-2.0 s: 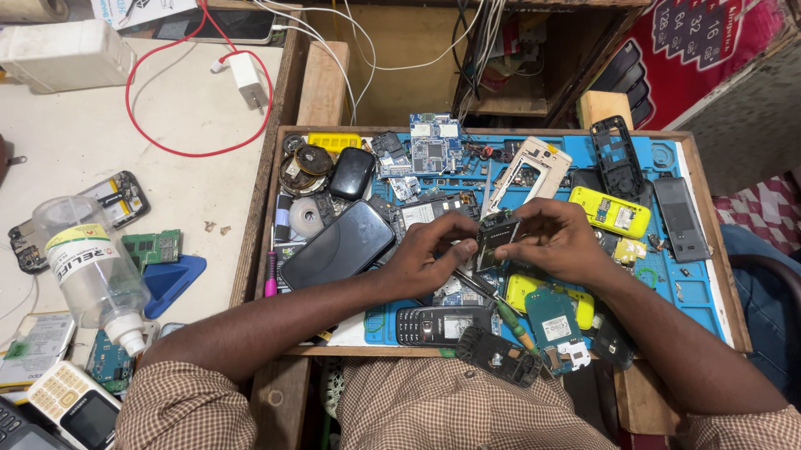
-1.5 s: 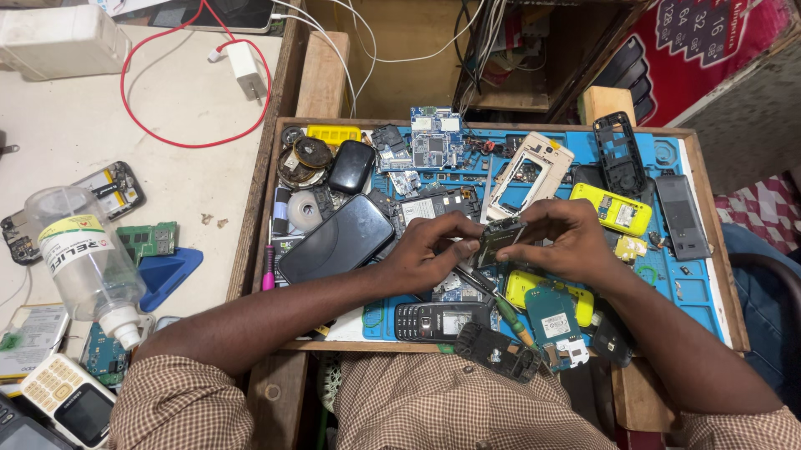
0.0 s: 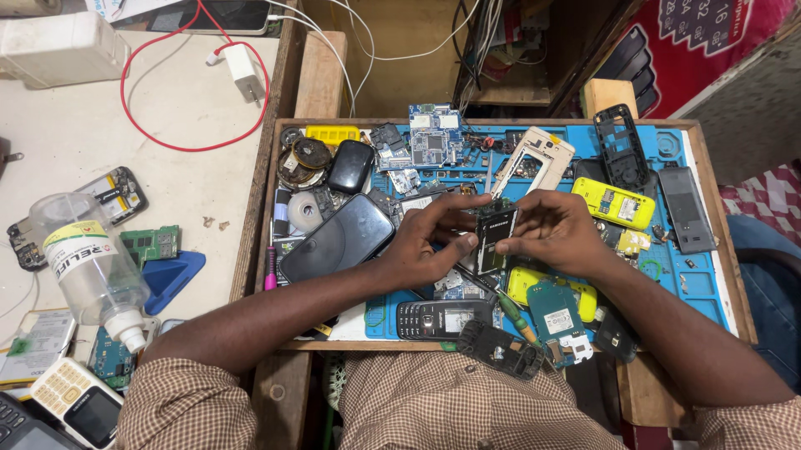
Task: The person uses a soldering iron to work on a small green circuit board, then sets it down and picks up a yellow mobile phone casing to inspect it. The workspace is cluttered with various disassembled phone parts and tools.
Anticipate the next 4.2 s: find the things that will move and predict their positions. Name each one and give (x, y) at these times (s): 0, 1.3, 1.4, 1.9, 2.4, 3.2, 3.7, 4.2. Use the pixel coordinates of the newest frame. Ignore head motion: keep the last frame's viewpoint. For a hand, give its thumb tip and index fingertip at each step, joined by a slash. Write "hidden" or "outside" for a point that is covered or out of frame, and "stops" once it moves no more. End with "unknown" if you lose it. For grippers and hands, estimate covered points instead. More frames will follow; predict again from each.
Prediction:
small green circuit board with silver battery: (493, 215) (491, 220) (492, 221) (497, 222) (498, 214) (486, 214) (490, 220) (470, 196)
black phone display panel with white markings: (494, 241) (494, 253) (497, 254) (499, 254) (503, 247) (507, 242) (512, 235) (584, 151)
left hand: (470, 239)/(484, 197) (478, 240)/(476, 209) (478, 244)/(478, 211) (486, 245)/(488, 204) (476, 232)/(482, 201) (473, 227)/(475, 196) (473, 231)/(477, 209) (457, 200)/(458, 178)
right hand: (506, 242)/(511, 215) (507, 238)/(502, 213) (506, 244)/(501, 221) (505, 242)/(507, 221) (510, 237)/(514, 203) (514, 224)/(518, 204) (527, 230)/(531, 213) (616, 138)/(627, 114)

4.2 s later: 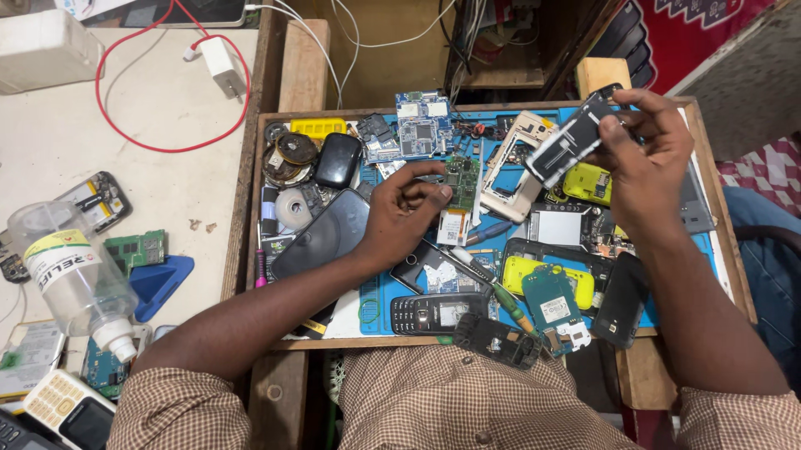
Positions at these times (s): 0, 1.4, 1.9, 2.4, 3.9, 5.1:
black phone display panel with white markings: (572, 138) (514, 186) stops
yellow phone with open battery bay: (598, 185) (598, 185) (598, 185) (598, 185) (598, 185) (628, 178)
keypad phone with black front and yellow back: (548, 280) (548, 280) (543, 277) (536, 199) (550, 223) (544, 293)
teal circuit board with white label: (553, 307) (553, 307) (565, 304) (550, 246) stops
black inner phone housing: (497, 341) (497, 341) (504, 286) (550, 158) (487, 311) (487, 311)
left hand: (446, 192)/(447, 170) (460, 199)/(459, 164) (453, 199)/(452, 165) (444, 198)/(440, 161) (437, 196)/(431, 157) (438, 198)/(431, 158)
right hand: (607, 121)/(618, 96) (543, 349)/(509, 267) (537, 290)/(534, 274) (575, 186)/(574, 176) (550, 255)/(542, 213) (630, 169)/(644, 138)

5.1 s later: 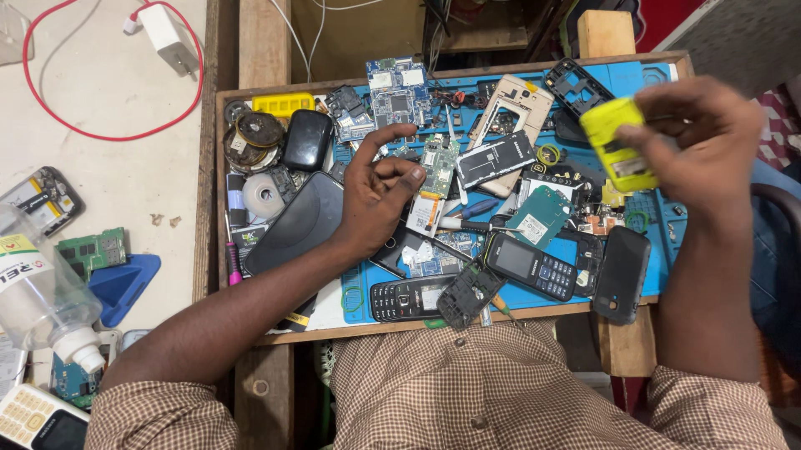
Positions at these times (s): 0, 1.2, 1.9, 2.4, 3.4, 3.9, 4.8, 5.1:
small green circuit board with silver battery: (437, 169) (441, 173) (443, 174) (448, 167) (521, 124) stops
yellow phone with open battery bay: (622, 145) (612, 147) (601, 160) (604, 154) (604, 147) (414, 170) (415, 215) (430, 231)
black and white screwdriver: (457, 224) (457, 224) (457, 224) (457, 224) (458, 225) (458, 226) (510, 147) (532, 149)
left hand: (419, 174)/(409, 130) (424, 177)/(418, 134) (428, 179)/(421, 136) (439, 180)/(432, 139) (548, 179)/(556, 132) (423, 193)/(424, 161) (426, 225)/(427, 186) (437, 234)/(436, 192)
right hand: (624, 134)/(640, 98) (642, 127)/(667, 96) (632, 140)/(652, 126) (635, 131)/(658, 113) (638, 123)/(655, 109) (483, 208)/(482, 189) (544, 144)/(570, 100) (556, 154)/(598, 115)

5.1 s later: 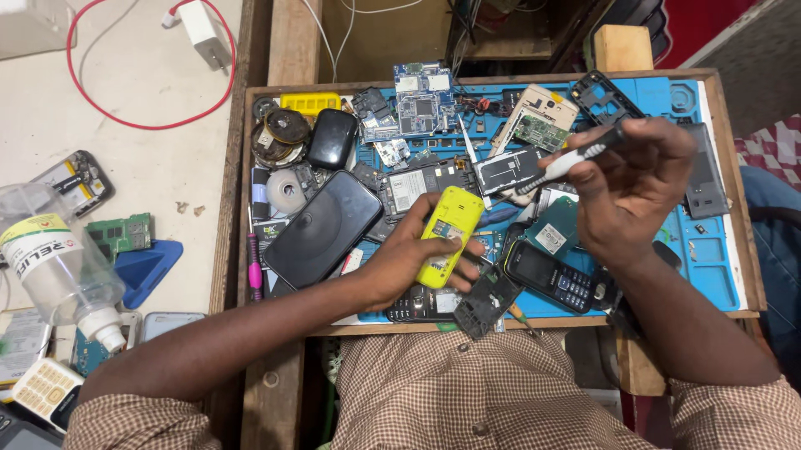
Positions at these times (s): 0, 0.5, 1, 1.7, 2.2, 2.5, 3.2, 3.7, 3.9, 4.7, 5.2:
black and white screwdriver: (569, 161) (550, 178) (550, 200) (516, 197) (518, 191) (531, 191) (586, 195) (569, 208) (554, 216) (514, 203) (526, 184)
left hand: (455, 239)/(455, 198) (463, 228)/(474, 207) (462, 223)/(470, 199) (463, 222)/(473, 210) (463, 220)/(474, 208) (463, 221)/(474, 207) (467, 235)/(487, 211) (464, 230)/(483, 207) (465, 231)/(482, 206) (462, 218)/(472, 210) (463, 220)/(474, 201)
right hand: (582, 166)/(627, 129) (560, 184)/(609, 153) (554, 209)/(607, 193) (492, 223)/(538, 191) (508, 209)/(534, 180) (516, 210)/(565, 183) (572, 193)/(659, 184) (557, 213)/(642, 203) (541, 226)/(611, 216) (502, 215)/(535, 201) (514, 196)/(559, 171)

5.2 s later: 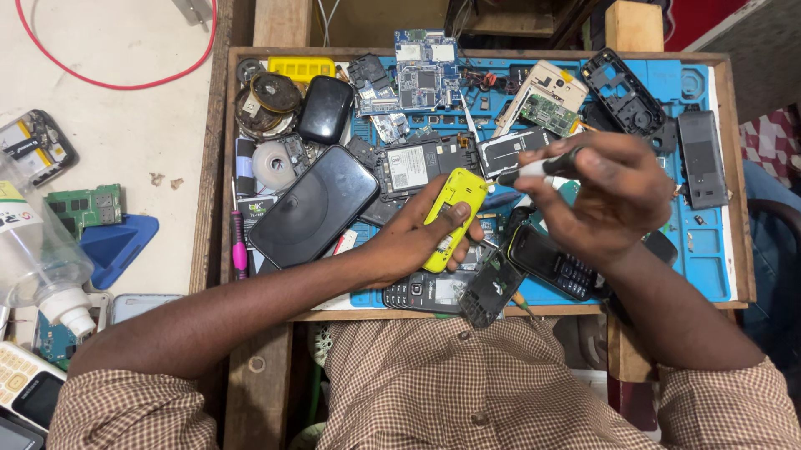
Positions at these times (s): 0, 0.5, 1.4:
black and white screwdriver: (536, 170) (528, 175) (538, 187)
right hand: (524, 182)/(582, 157) (516, 192)/(562, 162) (514, 215)/(581, 182)

